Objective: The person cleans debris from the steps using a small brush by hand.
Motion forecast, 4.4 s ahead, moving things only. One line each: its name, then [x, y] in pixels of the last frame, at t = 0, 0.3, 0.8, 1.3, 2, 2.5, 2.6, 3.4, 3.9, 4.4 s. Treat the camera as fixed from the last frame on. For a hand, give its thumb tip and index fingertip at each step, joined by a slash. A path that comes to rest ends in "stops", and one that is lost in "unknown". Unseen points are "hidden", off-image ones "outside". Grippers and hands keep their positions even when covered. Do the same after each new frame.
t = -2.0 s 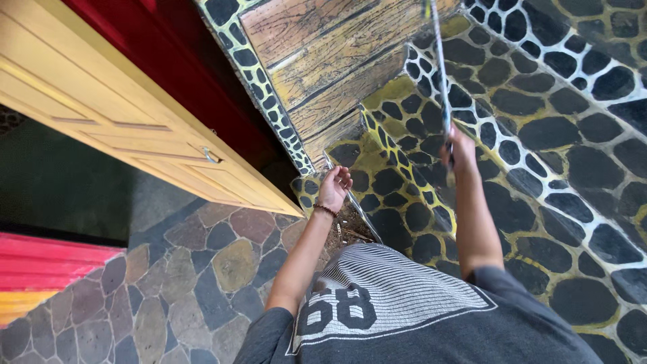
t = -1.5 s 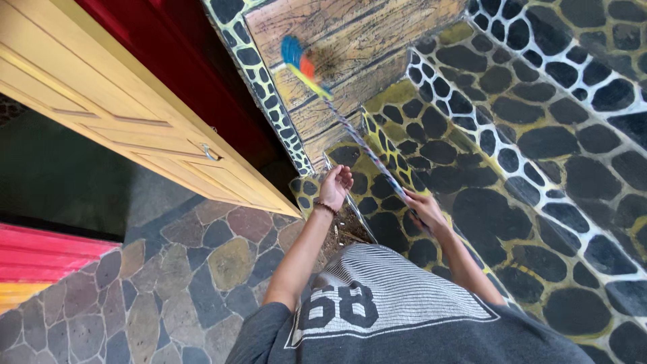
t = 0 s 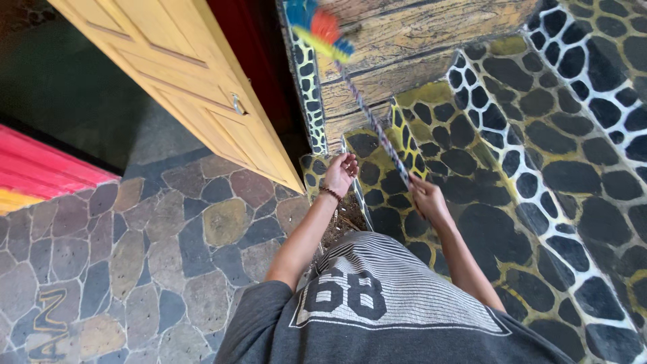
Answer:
small broom with multicolored bristles: [362, 104] [393, 92] [362, 165] [378, 135] [393, 149] [399, 130] [398, 134] [418, 121] stops
left hand: [344, 155]/[346, 157] [329, 161]/[333, 162] [309, 179]/[312, 180] [313, 184]/[315, 184] [322, 188]/[323, 188] [326, 183]/[329, 185] [326, 182]/[329, 183] [337, 176]/[339, 177] stops
right hand: [411, 187]/[409, 176] [422, 174]/[426, 158] [394, 206]/[395, 203] [408, 188]/[409, 178] [423, 202]/[426, 195] [437, 145]/[440, 149] [431, 152]/[436, 160] [468, 135]/[466, 138] [475, 132]/[469, 132] [468, 138]/[464, 138]

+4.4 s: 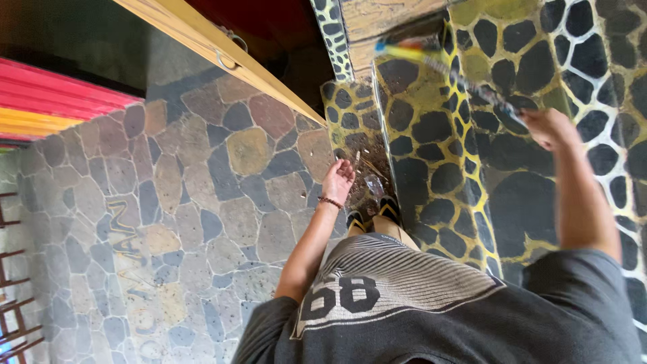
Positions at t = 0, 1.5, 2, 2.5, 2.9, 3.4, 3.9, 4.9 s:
small broom with multicolored bristles: [460, 79] [419, 189] [413, 133] [386, 174] [416, 131] [390, 213] [416, 160] [301, 228]
left hand: [340, 162]/[342, 163] [344, 173]/[347, 173] [325, 183]/[328, 183] [307, 193]/[309, 193] [315, 189]/[318, 189] [319, 193]/[321, 192] [321, 194]/[324, 194] [246, 266]/[249, 263]
right hand: [525, 119]/[520, 115] [439, 240]/[440, 238] [440, 180]/[442, 180] [435, 214]/[434, 212] [431, 170]/[435, 173] [430, 266]/[430, 259] [433, 212]/[432, 210] [322, 221]/[331, 225]

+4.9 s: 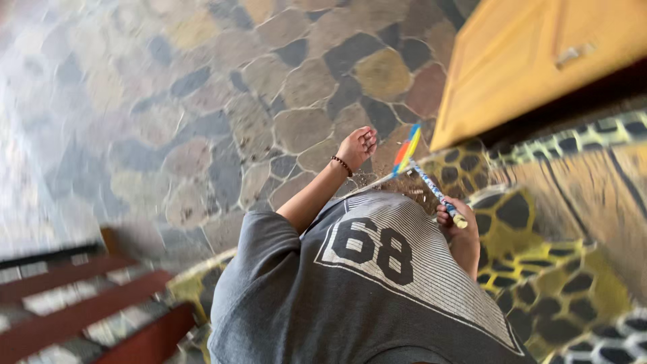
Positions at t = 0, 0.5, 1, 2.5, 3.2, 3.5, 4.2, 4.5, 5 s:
small broom with multicolored bristles: [425, 178] [382, 181] [416, 195] [426, 194] [448, 205] [458, 203] [475, 214] [548, 241] [535, 264]
left hand: [365, 128]/[368, 131] [316, 144]/[319, 143] [343, 132]/[347, 132] [357, 133]/[361, 135] [355, 132]/[360, 133] [363, 130]/[366, 132] [379, 129]/[380, 130] [400, 132]/[403, 135] [423, 143]/[424, 147]
right hand: [442, 198]/[440, 207] [416, 179]/[416, 187] [443, 208]/[436, 202] [437, 200]/[432, 191] [449, 189]/[435, 191] [456, 201]/[450, 194] [504, 220]/[505, 222] [564, 281]/[565, 283] [500, 260]/[501, 268]

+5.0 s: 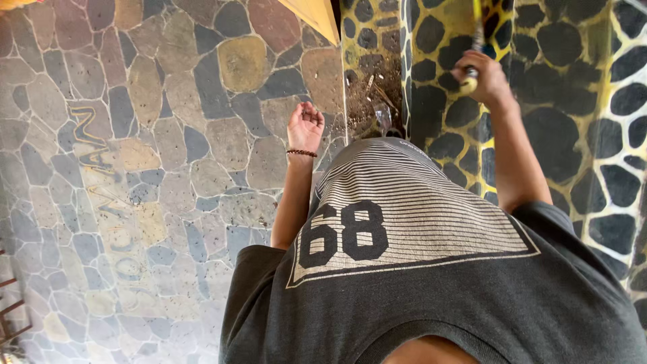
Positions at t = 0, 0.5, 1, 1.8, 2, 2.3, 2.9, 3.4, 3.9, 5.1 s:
small broom with multicolored bristles: [476, 35] [478, 43] [465, 93] [488, 107] [491, 123] [469, 126] [453, 120] [482, 128] [428, 85] [435, 42]
left hand: [298, 106]/[302, 106] [297, 116]/[300, 115] [314, 104]/[318, 104] [317, 105]/[320, 106] [317, 106]/[321, 107] [317, 104]/[320, 105] [322, 97]/[326, 98] [320, 98]/[324, 99] [301, 114]/[305, 114] [315, 43]/[316, 44]
right hand: [453, 72]/[462, 73] [512, 44]/[516, 43] [498, 80]/[493, 86] [528, 116]/[522, 121] [507, 126]/[501, 130] [523, 129]/[515, 132] [440, 142]/[450, 132] [507, 136]/[497, 132] [449, 98]/[447, 94] [450, 79]/[451, 80]

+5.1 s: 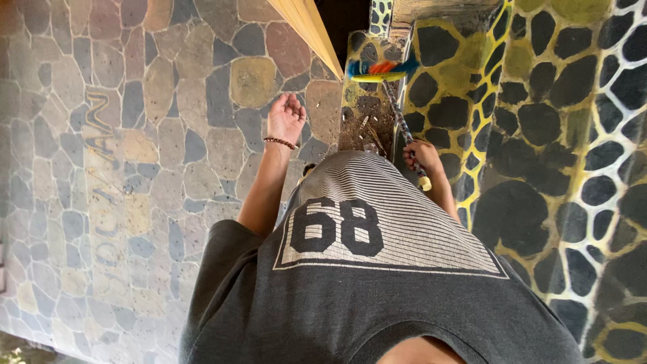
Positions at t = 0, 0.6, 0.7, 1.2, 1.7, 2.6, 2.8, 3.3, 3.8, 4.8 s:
small broom with multicolored bristles: [397, 111] [351, 78] [339, 80] [327, 69] [315, 67] [304, 91] [302, 94] [312, 162] [300, 182] [282, 128]
pile of dirt and litter: [366, 133] [366, 133] [366, 133] [366, 133] [366, 133] [366, 133] [366, 133] [360, 157] [356, 168] [360, 166]
left hand: [283, 95]/[286, 96] [264, 71]/[267, 71] [244, 75]/[247, 77] [212, 85]/[215, 86] [203, 88]/[206, 89] [211, 69]/[213, 70] [232, 62]/[234, 63] [255, 96]/[256, 98] [242, 112]/[243, 114] [244, 62]/[244, 64]
right hand: [407, 146]/[408, 148] [358, 97]/[354, 101] [345, 96]/[342, 99] [333, 93]/[331, 97] [321, 92]/[319, 96] [312, 124]/[305, 123] [314, 127]/[308, 124] [304, 201]/[299, 197] [291, 203]/[284, 205] [260, 168]/[268, 167]

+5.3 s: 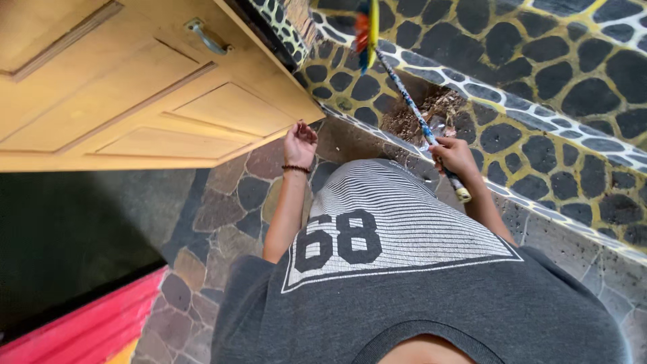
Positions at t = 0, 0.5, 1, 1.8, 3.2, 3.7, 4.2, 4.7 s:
small broom with multicolored bristles: [404, 96] [363, 99] [336, 69] [318, 70] [325, 77] [326, 77] [317, 93] [369, 123]
left hand: [293, 125]/[298, 124] [291, 110]/[296, 109] [261, 89]/[265, 89] [265, 91]/[269, 90] [268, 91]/[271, 91] [276, 85]/[279, 84] stops
right hand: [430, 149]/[427, 142] [393, 126]/[391, 132] [367, 85]/[364, 90] [343, 96]/[340, 102] [353, 91]/[348, 96] [351, 94]/[347, 98] [349, 114]/[347, 119] [378, 172]/[371, 172]

